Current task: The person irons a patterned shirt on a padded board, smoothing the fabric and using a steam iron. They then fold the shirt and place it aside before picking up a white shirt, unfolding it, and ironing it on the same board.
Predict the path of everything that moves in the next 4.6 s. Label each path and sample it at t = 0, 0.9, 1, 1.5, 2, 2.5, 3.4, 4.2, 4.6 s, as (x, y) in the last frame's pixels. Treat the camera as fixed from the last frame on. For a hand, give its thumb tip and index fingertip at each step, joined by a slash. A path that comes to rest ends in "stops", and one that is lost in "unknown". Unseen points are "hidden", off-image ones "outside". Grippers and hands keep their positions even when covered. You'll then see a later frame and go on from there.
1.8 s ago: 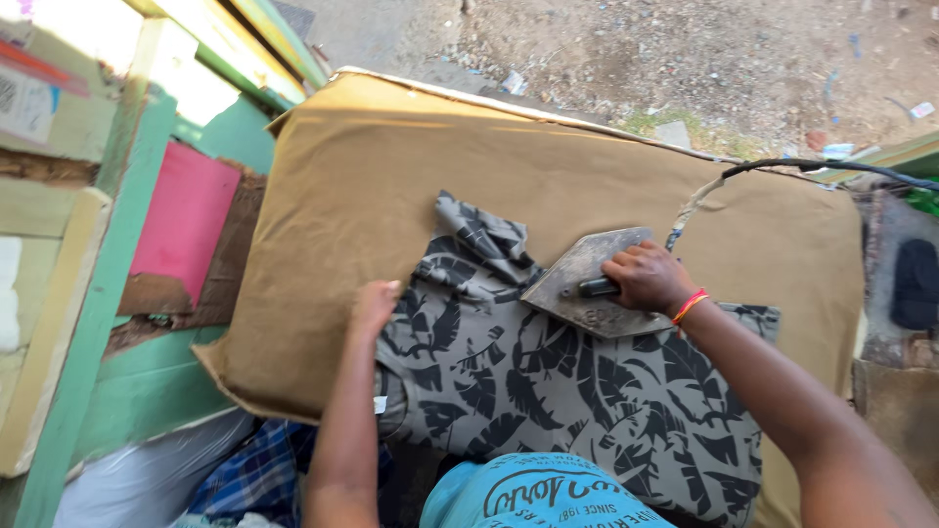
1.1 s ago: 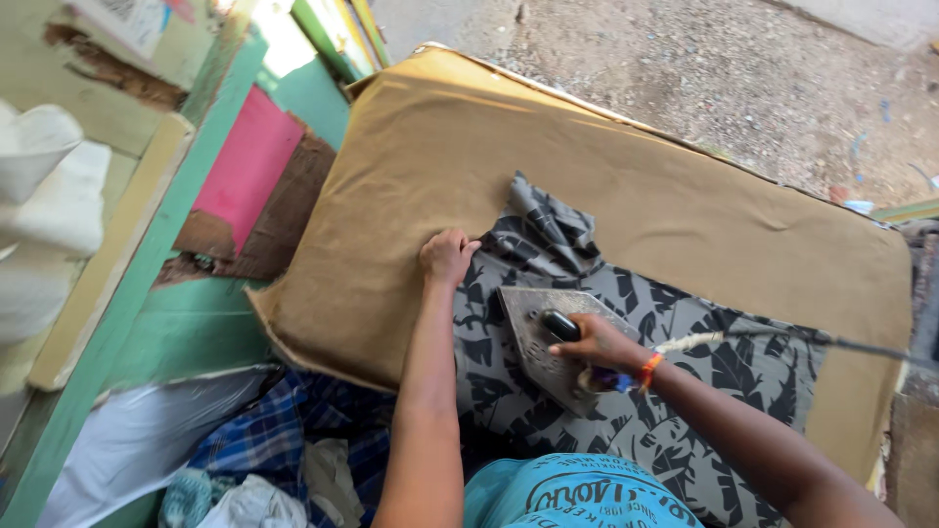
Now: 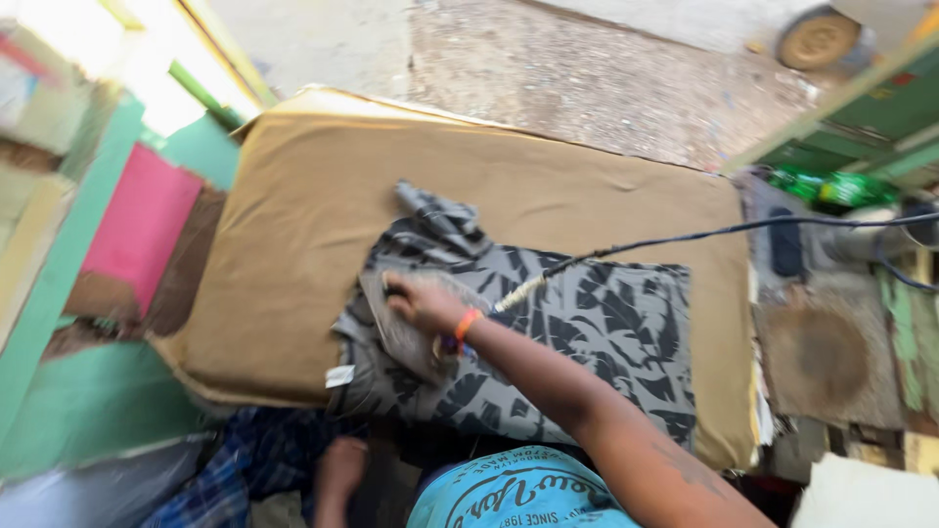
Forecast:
grey leaf-patterned T-shirt: (536, 334) (536, 334) (536, 334) (513, 343) (489, 355) (503, 336) stops
metal iron with black handle: (414, 323) (693, 367) (695, 342) (662, 279) (544, 266) (518, 279) (682, 299) (724, 327) (807, 349)
left hand: (364, 434)/(366, 439) (625, 307)/(631, 281) (625, 299)/(630, 273) (481, 267)/(473, 265) (452, 251)/(448, 250) (459, 366)/(440, 330) (479, 476)/(457, 485) (517, 461)/(503, 481) (499, 448)/(495, 470)
right hand: (392, 304)/(385, 277) (700, 350)/(694, 368) (707, 324)/(699, 339) (651, 305)/(661, 289) (523, 273)/(533, 258) (510, 276)/(517, 232) (671, 288)/(664, 255) (738, 304)/(731, 280) (814, 315)/(817, 293)

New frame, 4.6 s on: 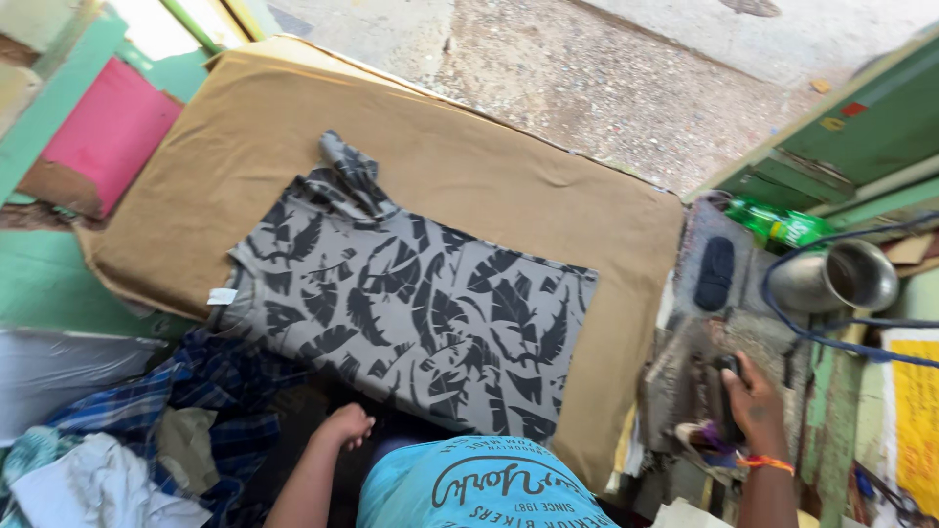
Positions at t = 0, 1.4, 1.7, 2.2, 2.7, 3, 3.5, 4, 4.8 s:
grey leaf-patterned T-shirt: (408, 308) (384, 372) (364, 229) (387, 94) (405, 238) (409, 242) (388, 265) (408, 277) (397, 266)
left hand: (380, 417)/(369, 436) (124, 212)/(116, 207) outside (169, 7)/outside (222, 242)/(224, 239) (216, 236)/(220, 231) (183, 279)/(188, 272) (286, 312)/(284, 269) (244, 279)/(245, 269)
right hand: (723, 364)/(735, 342) (600, 438)/(615, 424) (670, 323)/(685, 314) (661, 244)/(681, 245) (530, 374)/(543, 371) (545, 376)/(562, 376) (516, 416)/(531, 411) (355, 246)/(369, 237) (308, 347)/(303, 340)

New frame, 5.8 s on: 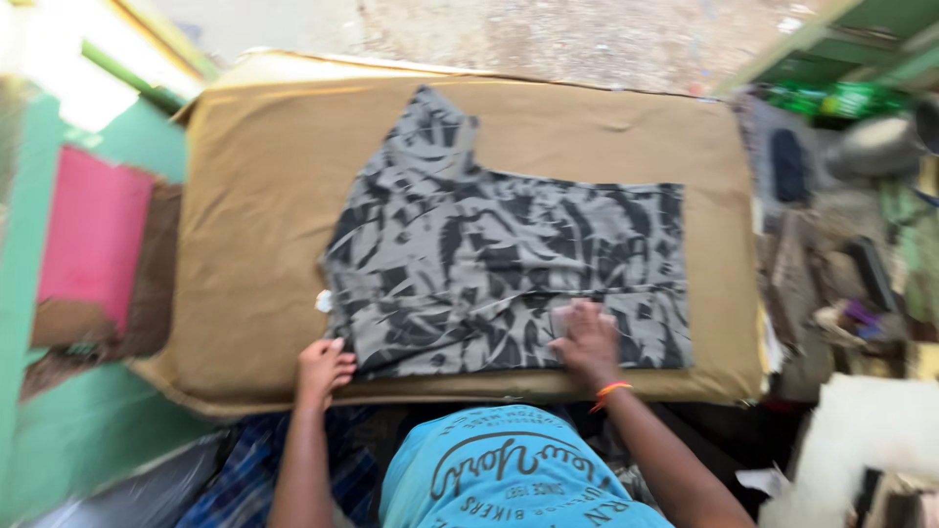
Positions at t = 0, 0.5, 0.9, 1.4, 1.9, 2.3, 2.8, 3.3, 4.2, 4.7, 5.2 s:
grey leaf-patterned T-shirt: (506, 271) (514, 268) (522, 262) (525, 266) (500, 314) (492, 306) (490, 297) (492, 304) (504, 316) (504, 316) (511, 307)
left hand: (341, 341)/(345, 345) (329, 230)/(326, 231) (378, 184)/(376, 184) (358, 230)/(358, 223) (298, 272)/(305, 268) (346, 247)/(348, 238) (325, 231)/(328, 223) (391, 296)/(377, 262) (339, 241)/(312, 224) (525, 349)/(530, 309) (540, 377)/(528, 318)
right hand: (550, 342)/(562, 306) (681, 214)/(681, 203) (666, 201)/(668, 196) (716, 214)/(721, 213) (671, 337)/(677, 328) (504, 282)/(505, 273) (487, 253)/(492, 247) (452, 255)/(451, 252) (435, 296)/(445, 259) (649, 286)/(671, 259) (655, 290)/(655, 280)

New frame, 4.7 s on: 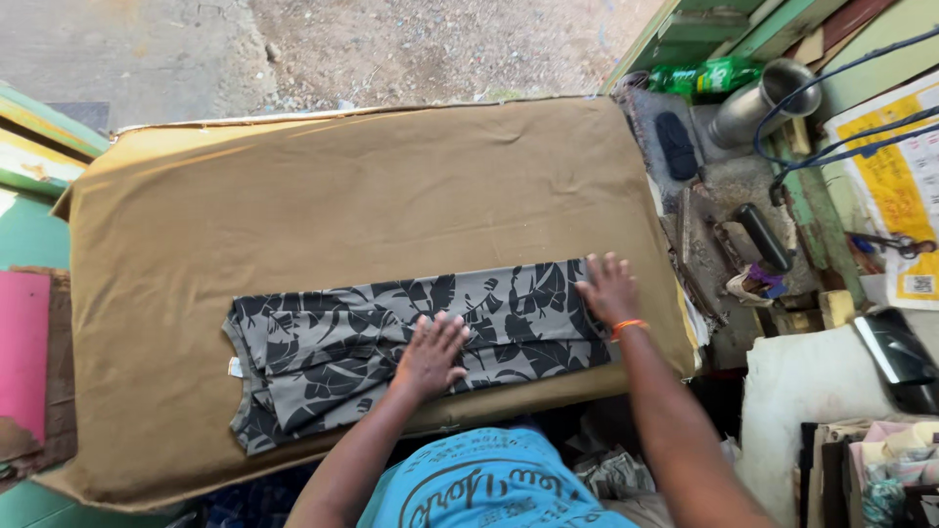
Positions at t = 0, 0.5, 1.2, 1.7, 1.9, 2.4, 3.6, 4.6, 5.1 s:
grey leaf-patterned T-shirt: (418, 349) (425, 337) (344, 364) (341, 359) (344, 358) (329, 344) (322, 357) (442, 305) (462, 299)
left hand: (465, 370)/(464, 329) (484, 396)/(462, 338) (484, 376)/(451, 348) (474, 401)/(458, 399) (477, 405)/(458, 402) (451, 365)/(431, 339) (300, 341)/(321, 309) (489, 394)/(495, 398) (538, 429)/(533, 431)
right hand: (576, 283)/(592, 252) (577, 287)/(578, 277) (310, 297)/(287, 284) (432, 277)/(432, 278) (428, 276)/(438, 275) (430, 322)/(413, 298) (393, 377)/(383, 379) (517, 346)/(516, 349) (514, 360)/(512, 353)

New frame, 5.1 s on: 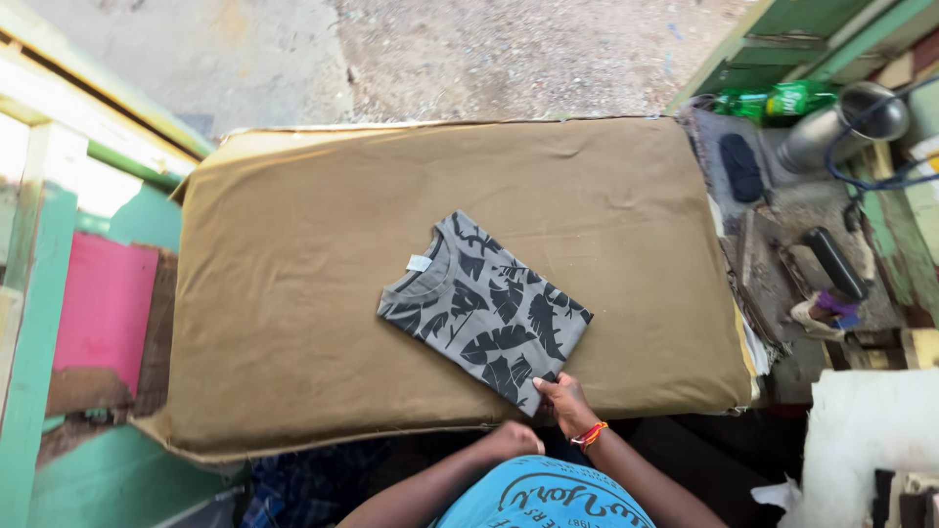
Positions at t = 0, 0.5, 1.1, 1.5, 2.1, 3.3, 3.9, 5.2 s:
grey leaf-patterned T-shirt: (487, 311) (599, 349) outside outside outside outside hidden hidden
off-white beige shirt: hidden outside outside outside outside (623, 248) (603, 313) (600, 301)
left hand: (553, 446)/(549, 449) (663, 388)/(675, 370) outside outside (683, 361)/(704, 348) (544, 327)/(568, 310) (393, 324)/(392, 314) (460, 350)/(462, 347)
right hand: (535, 375)/(533, 369) (672, 413)/(673, 389) outside outside outside outside/(631, 525) (745, 413)/(743, 404) (772, 315)/(771, 306)

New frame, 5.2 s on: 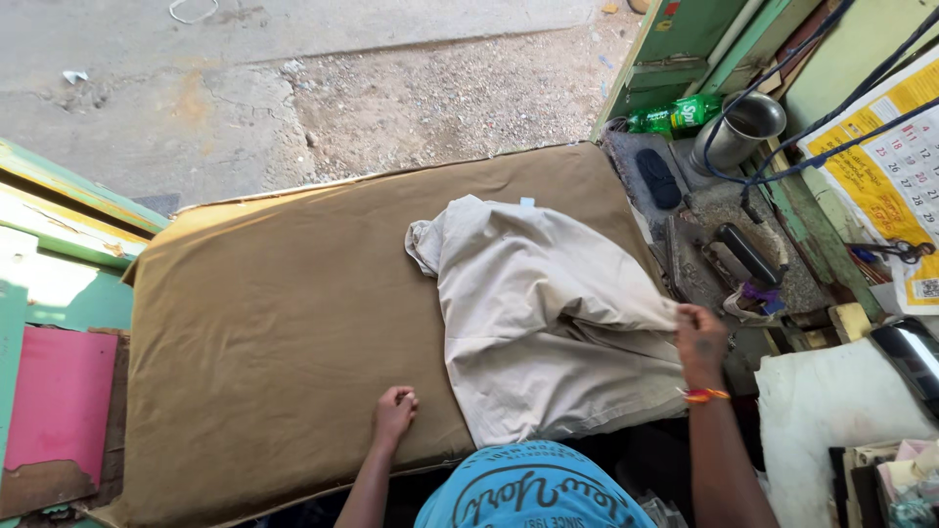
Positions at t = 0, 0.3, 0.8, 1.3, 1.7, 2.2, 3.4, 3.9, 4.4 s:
off-white beige shirt: (543, 323) (619, 340) (601, 368) (635, 368) (496, 360) (377, 418) (430, 403) (426, 401) (432, 412)
left hand: (415, 385)/(417, 382) (456, 314)/(456, 311) (495, 281)/(491, 280) (404, 306)/(397, 296) (268, 414)/(257, 412) (267, 470)/(254, 461) (359, 424)/(369, 401) (365, 466)/(344, 444) (362, 466)/(361, 452)
right hand: (688, 318)/(686, 310) (861, 390)/(880, 373) (851, 491)/(859, 484) (880, 308)/(889, 296) (684, 209)/(697, 183) (308, 412)/(282, 394) (406, 388)/(370, 343) (435, 344)/(413, 312) (438, 375)/(405, 344)

